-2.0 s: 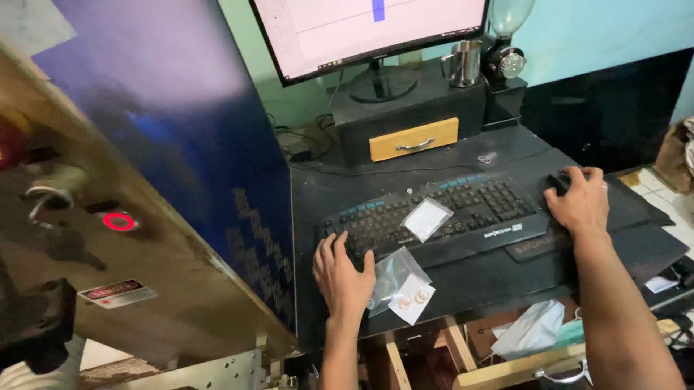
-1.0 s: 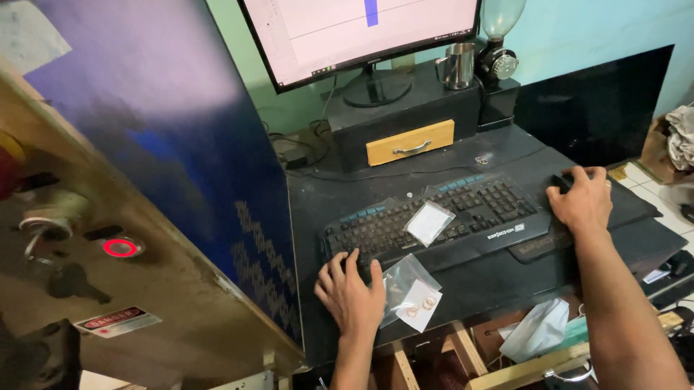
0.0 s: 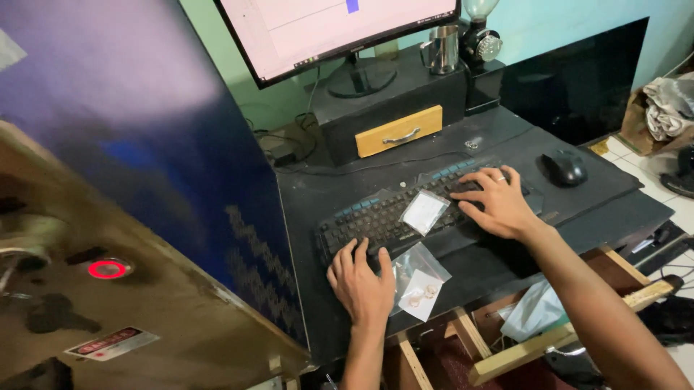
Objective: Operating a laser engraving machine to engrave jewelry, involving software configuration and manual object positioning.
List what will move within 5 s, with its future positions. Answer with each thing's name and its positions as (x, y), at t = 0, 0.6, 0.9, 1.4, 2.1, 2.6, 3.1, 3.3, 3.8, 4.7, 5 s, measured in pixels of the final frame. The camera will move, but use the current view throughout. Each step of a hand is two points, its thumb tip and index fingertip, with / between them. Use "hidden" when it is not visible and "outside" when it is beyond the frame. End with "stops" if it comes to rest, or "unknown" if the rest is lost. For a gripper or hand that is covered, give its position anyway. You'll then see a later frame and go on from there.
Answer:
right hand: (461, 203)/(453, 199) (542, 165)/(553, 148) (541, 164)/(554, 150) (544, 163)/(557, 147) (546, 163)/(555, 152) (547, 163)/(560, 150) (545, 161)/(563, 147) (546, 159)/(565, 148) (544, 165)/(557, 154) stops

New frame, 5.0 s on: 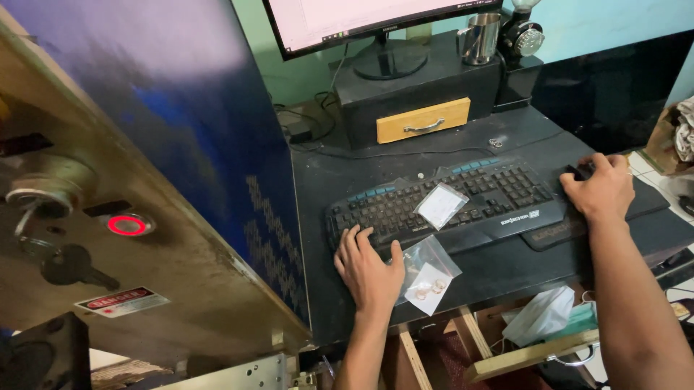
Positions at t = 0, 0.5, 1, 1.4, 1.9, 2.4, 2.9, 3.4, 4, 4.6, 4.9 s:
right hand: (569, 173)/(581, 164) (568, 170)/(578, 160) (567, 170)/(579, 162) (572, 171)/(586, 160) (573, 169)/(584, 162) (575, 171)/(589, 159) (573, 170)/(589, 158) (572, 168)/(585, 161) (574, 170)/(587, 163) (584, 160)/(600, 152) (583, 167)/(601, 159)

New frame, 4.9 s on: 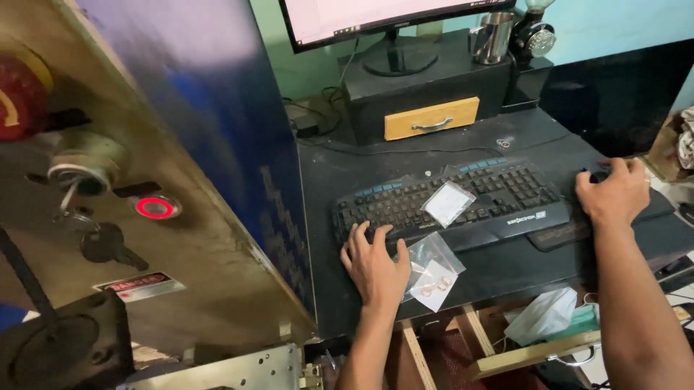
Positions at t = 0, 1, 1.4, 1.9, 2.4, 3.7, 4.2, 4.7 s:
black computer mouse: (601, 177) (597, 177) (599, 179) (600, 181) (597, 184) (587, 213) (587, 213) hidden
left hand: (398, 242)/(389, 231) (389, 232)/(369, 218) (380, 236)/(363, 221) (367, 251)/(354, 239) (377, 245)/(362, 232) (358, 259)/(353, 256) (425, 372)/(419, 372) outside
right hand: (589, 170)/(607, 164) (581, 173)/(595, 164) (581, 175)/(599, 163) (580, 177)/(594, 168) (577, 181)/(589, 172) (540, 166)/(541, 150) (358, 216)/(368, 210) outside/(245, 355)

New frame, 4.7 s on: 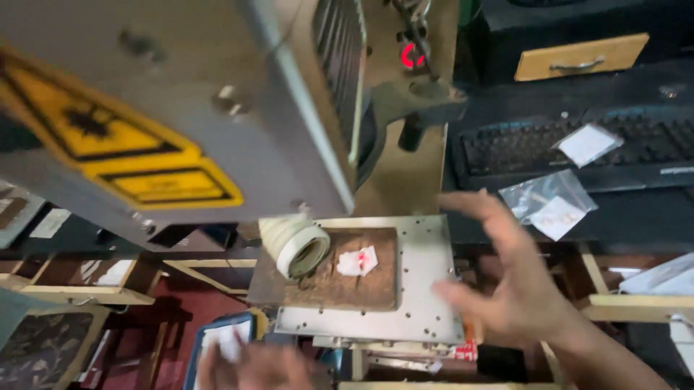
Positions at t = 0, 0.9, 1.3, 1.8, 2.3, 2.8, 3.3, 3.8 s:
wooden board with ring mounted on white putty: (329, 269) (350, 272) stops
left hand: (279, 350)/(210, 332) (307, 306)/(250, 266) stops
right hand: (438, 278)/(442, 199) (389, 323)/(390, 227) stops

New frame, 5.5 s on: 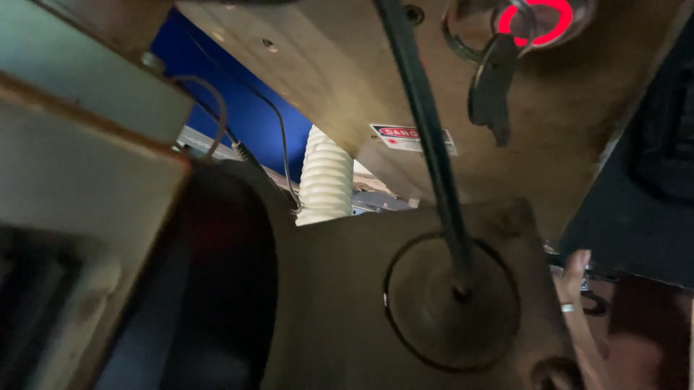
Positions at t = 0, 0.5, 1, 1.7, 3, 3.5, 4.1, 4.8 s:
wooden board with ring mounted on white putty: hidden hidden hidden (414, 254) (422, 258) (415, 251) (390, 286) hidden
right hand: (582, 251)/(575, 251) (596, 283)/(557, 259) (528, 302)/(507, 229) outside/(455, 282) outside/(444, 288) outside/(452, 289) outside/(476, 294) (447, 388)/(468, 285)

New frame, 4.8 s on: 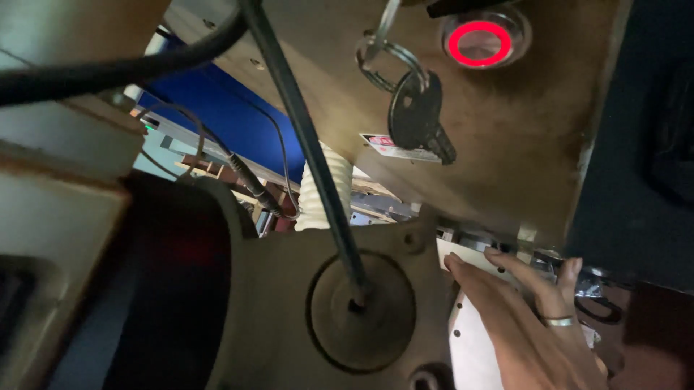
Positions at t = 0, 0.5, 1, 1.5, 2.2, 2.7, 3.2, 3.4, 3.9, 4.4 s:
wooden board with ring mounted on white putty: hidden hidden (391, 273) (404, 257) (412, 228) (412, 228) hidden hidden hidden hidden
right hand: (427, 354)/(451, 259) (469, 335)/(442, 282) (429, 382)/(456, 265) outside/(477, 260) (658, 108)/outside unknown

